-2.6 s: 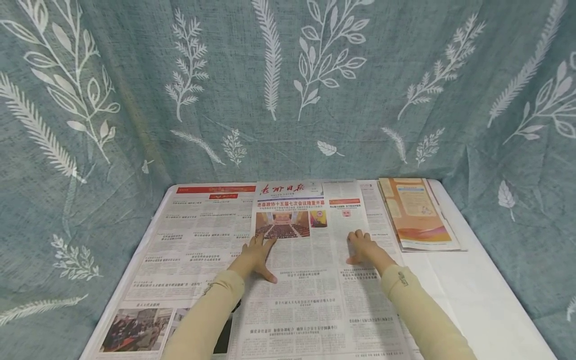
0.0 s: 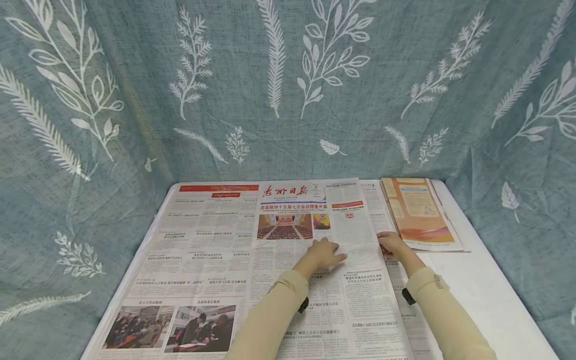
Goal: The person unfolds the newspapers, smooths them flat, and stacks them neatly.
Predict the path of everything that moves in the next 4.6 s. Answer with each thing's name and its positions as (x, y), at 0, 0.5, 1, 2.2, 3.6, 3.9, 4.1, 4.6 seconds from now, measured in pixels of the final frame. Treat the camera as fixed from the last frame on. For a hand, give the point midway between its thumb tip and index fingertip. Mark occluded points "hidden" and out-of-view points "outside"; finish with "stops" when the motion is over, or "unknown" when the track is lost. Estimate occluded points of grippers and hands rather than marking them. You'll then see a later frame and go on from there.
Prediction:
left hand: (329, 250) (335, 249) (339, 237) (329, 249) (299, 241) (286, 242) stops

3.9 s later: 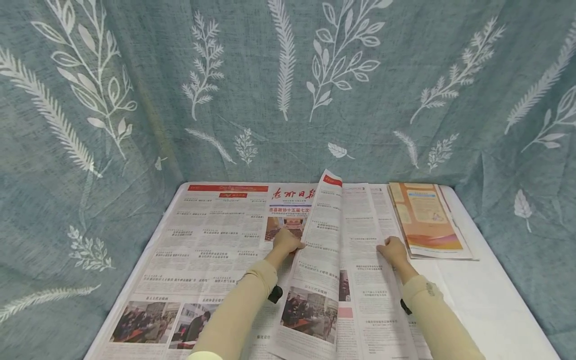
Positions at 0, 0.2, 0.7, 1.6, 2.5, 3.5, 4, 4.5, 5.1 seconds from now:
newspaper with red masthead and photos: (326, 265) (325, 265) (325, 265) (325, 265) (320, 265) (311, 264) (299, 263) (287, 261) (273, 260)
left hand: (292, 244) (291, 244) (290, 243) (281, 247) (258, 246) (234, 250) (211, 247) (191, 244) (157, 239)

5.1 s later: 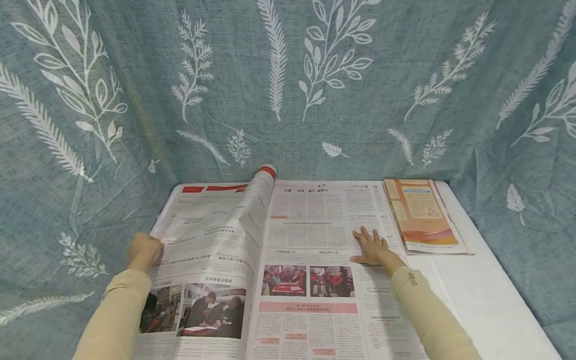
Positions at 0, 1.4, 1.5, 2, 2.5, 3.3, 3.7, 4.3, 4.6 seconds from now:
left hand: (151, 243) (154, 243) (174, 236) (237, 257) unknown
right hand: (339, 243) (349, 245) (349, 245) (350, 245) (350, 244) (352, 244) (352, 244) (353, 243) (357, 238)

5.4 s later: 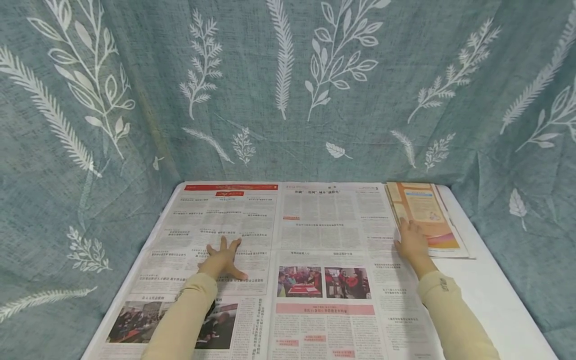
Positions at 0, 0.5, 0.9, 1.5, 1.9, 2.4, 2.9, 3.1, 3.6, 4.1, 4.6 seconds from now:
folded newspaper with orange page: (427, 218) (427, 219) (426, 219) (423, 220) (414, 218) (392, 216) (360, 219) (353, 220) (338, 224) stops
right hand: (384, 228) (393, 237) (393, 236) (394, 234) (385, 229) (365, 224) (342, 225) (329, 228) (307, 240) (301, 251) (301, 253)

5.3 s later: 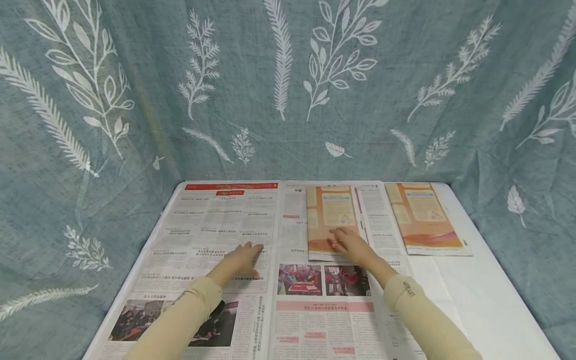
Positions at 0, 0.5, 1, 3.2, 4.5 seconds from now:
left hand: (250, 258) (281, 248) (308, 250) (329, 247) (299, 214)
right hand: (319, 236) (347, 234) (355, 236) (350, 239) (348, 242)

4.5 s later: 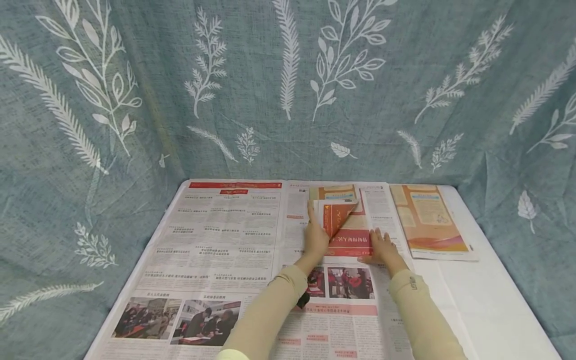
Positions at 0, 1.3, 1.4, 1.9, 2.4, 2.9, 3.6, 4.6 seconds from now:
folded newspaper with orange page: (339, 220) (317, 217) (316, 218) (317, 221) (317, 221) (316, 222) (317, 221) (315, 233)
left hand: (304, 215) (254, 216) (252, 219) (248, 235) (250, 245) (247, 247) (246, 243) (246, 232)

